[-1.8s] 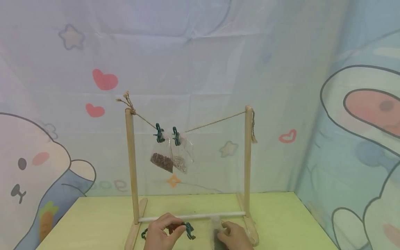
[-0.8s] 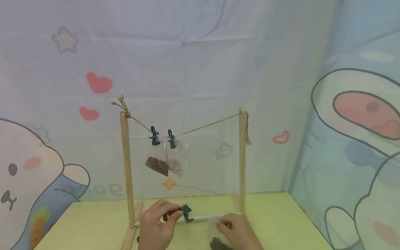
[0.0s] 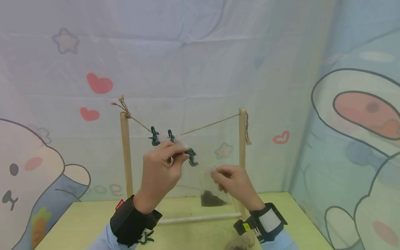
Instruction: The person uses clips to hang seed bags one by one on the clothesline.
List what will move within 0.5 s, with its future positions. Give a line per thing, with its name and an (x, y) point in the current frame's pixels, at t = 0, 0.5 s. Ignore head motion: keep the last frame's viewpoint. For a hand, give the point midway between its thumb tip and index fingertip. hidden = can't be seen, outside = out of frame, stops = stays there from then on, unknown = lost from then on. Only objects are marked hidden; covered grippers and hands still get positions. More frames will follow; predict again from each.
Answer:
green plastic clip: (191, 157) (188, 130)
clear bag of black seeds: (212, 190) (207, 162)
left hand: (195, 151) (192, 127)
right hand: (215, 172) (212, 146)

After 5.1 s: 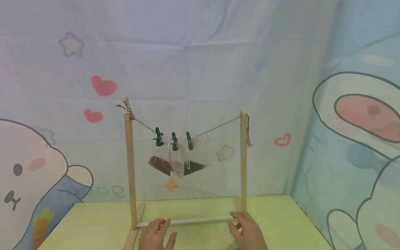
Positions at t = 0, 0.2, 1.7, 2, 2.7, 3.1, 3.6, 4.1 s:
green plastic clip: (149, 240) (149, 240) (149, 240) (159, 237) (178, 233) (188, 231) (197, 233) (198, 232)
right hand: (231, 211) (230, 213) (188, 245) (189, 245) (196, 234) (203, 221) (202, 224) (203, 224)

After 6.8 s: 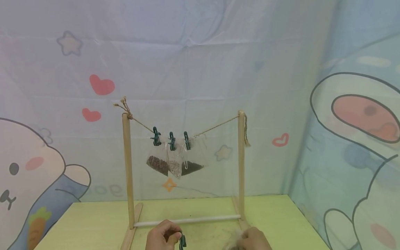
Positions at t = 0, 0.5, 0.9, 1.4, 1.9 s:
green plastic clip: (182, 242) (184, 239) (191, 222) (201, 190) (204, 166)
clear bag of brown seeds: hidden (227, 242) (232, 235) (229, 207) (226, 185)
left hand: (190, 225) (191, 221) (197, 207) (205, 179) (208, 159)

